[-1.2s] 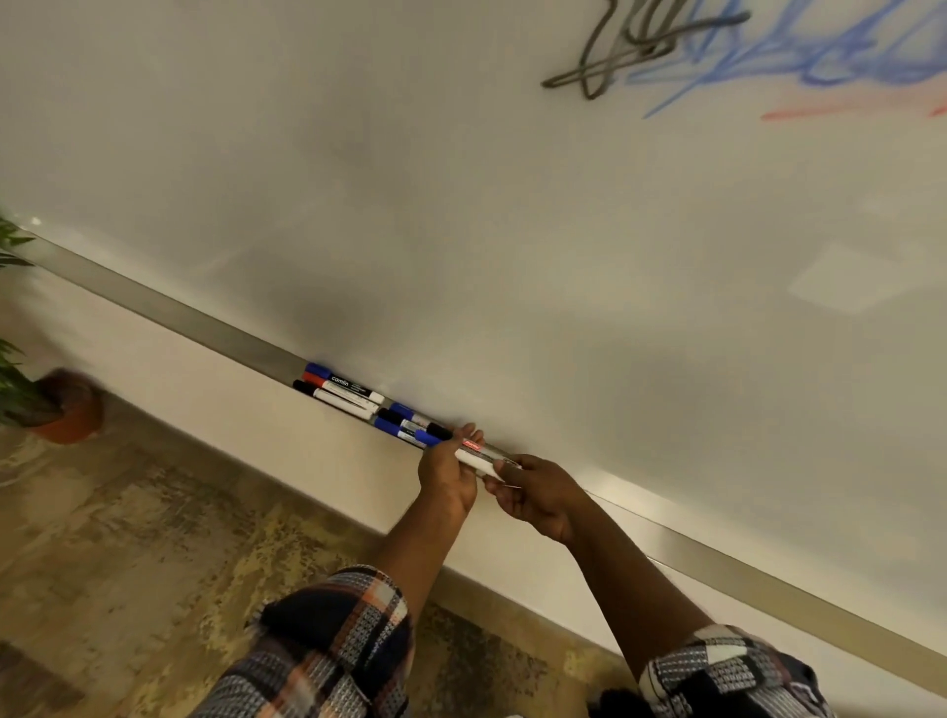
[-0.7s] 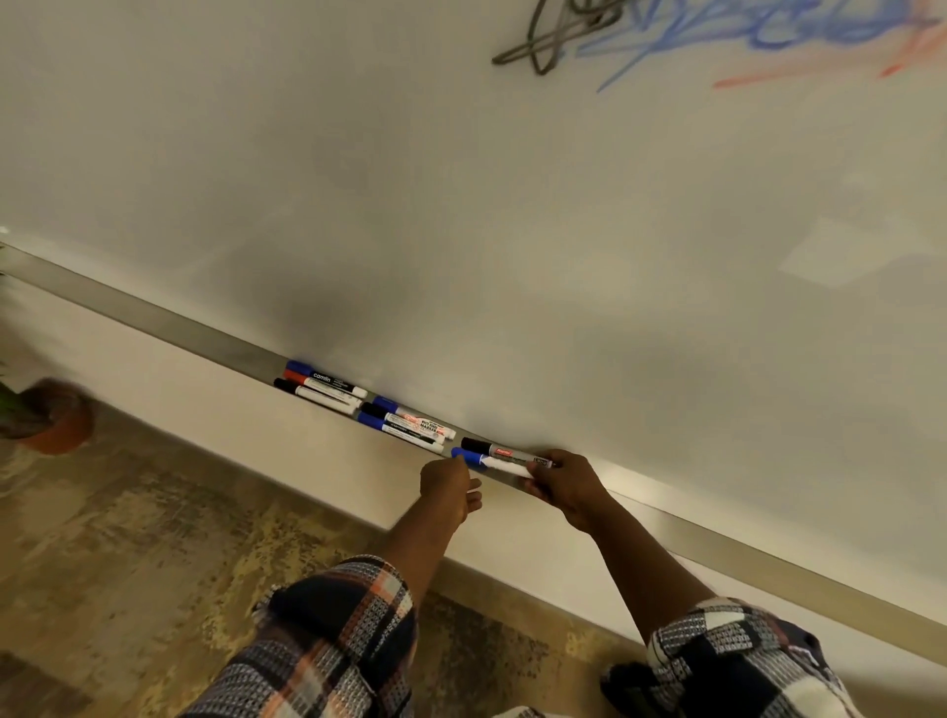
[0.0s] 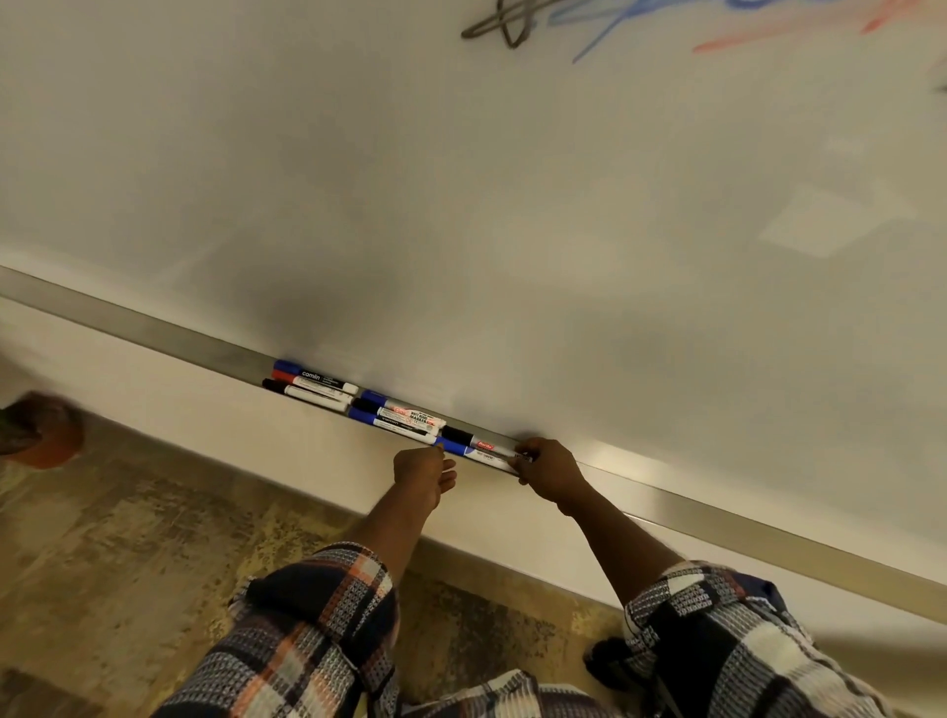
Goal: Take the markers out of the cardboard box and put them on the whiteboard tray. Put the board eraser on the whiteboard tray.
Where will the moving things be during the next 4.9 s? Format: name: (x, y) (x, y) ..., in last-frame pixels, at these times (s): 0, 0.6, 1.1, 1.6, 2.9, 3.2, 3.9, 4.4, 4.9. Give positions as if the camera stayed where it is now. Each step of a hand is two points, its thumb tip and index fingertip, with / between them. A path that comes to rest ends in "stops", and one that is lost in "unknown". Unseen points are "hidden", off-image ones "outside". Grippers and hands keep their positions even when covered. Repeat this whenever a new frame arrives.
left hand: (447, 452)/(442, 459) (458, 454)/(464, 466) (594, 502)/(580, 495) (795, 641)/(747, 552) outside outside outside outside outside
right hand: (515, 459)/(515, 452) (535, 455)/(526, 448) (632, 521)/(625, 524) (806, 642)/(846, 634) outside outside outside outside outside

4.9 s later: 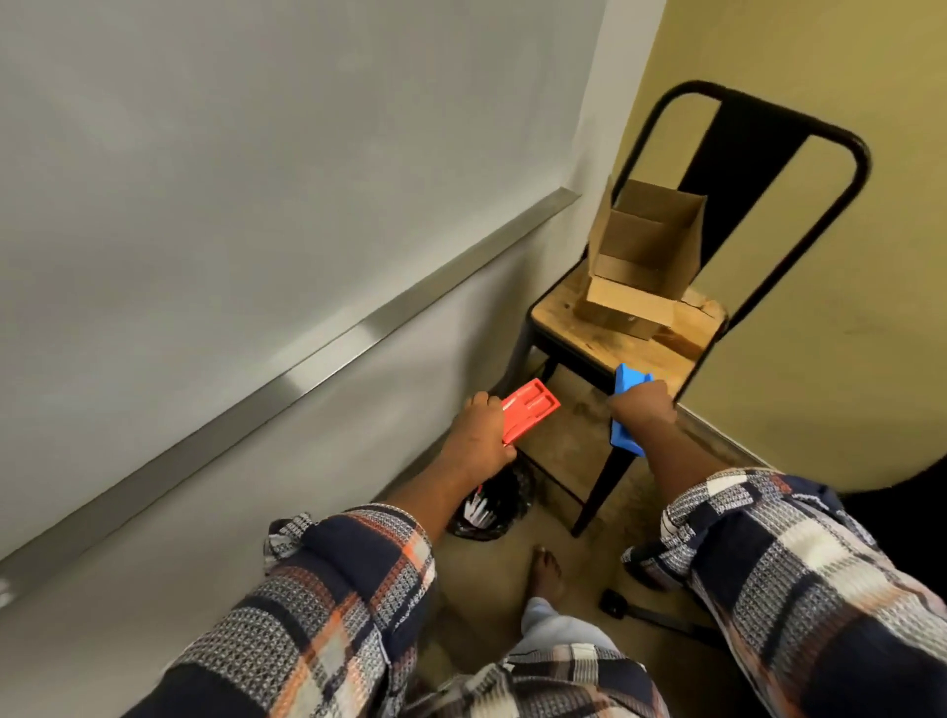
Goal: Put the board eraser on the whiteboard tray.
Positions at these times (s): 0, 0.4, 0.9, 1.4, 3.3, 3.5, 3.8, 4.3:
red board eraser: (519, 413) (378, 425) (237, 424) (89, 468) (65, 523) (61, 524) (43, 532) (15, 557)
blue board eraser: (630, 406) (490, 392) (332, 346) (231, 384) (179, 449) (178, 447) (167, 452) (151, 465)
left hand: (514, 447)/(499, 409) (372, 461)/(361, 438) (233, 471)/(220, 437) (87, 528)/(44, 483) (54, 546)/(42, 523) (49, 543)/(30, 531) (44, 549)/(18, 525) outside
right hand: (612, 403)/(653, 393) (479, 404)/(508, 375) (351, 366)/(334, 325) (277, 395)/(234, 367) (223, 453)/(184, 434) (221, 453)/(176, 431) (202, 466)/(159, 428) (137, 524)/(131, 480)

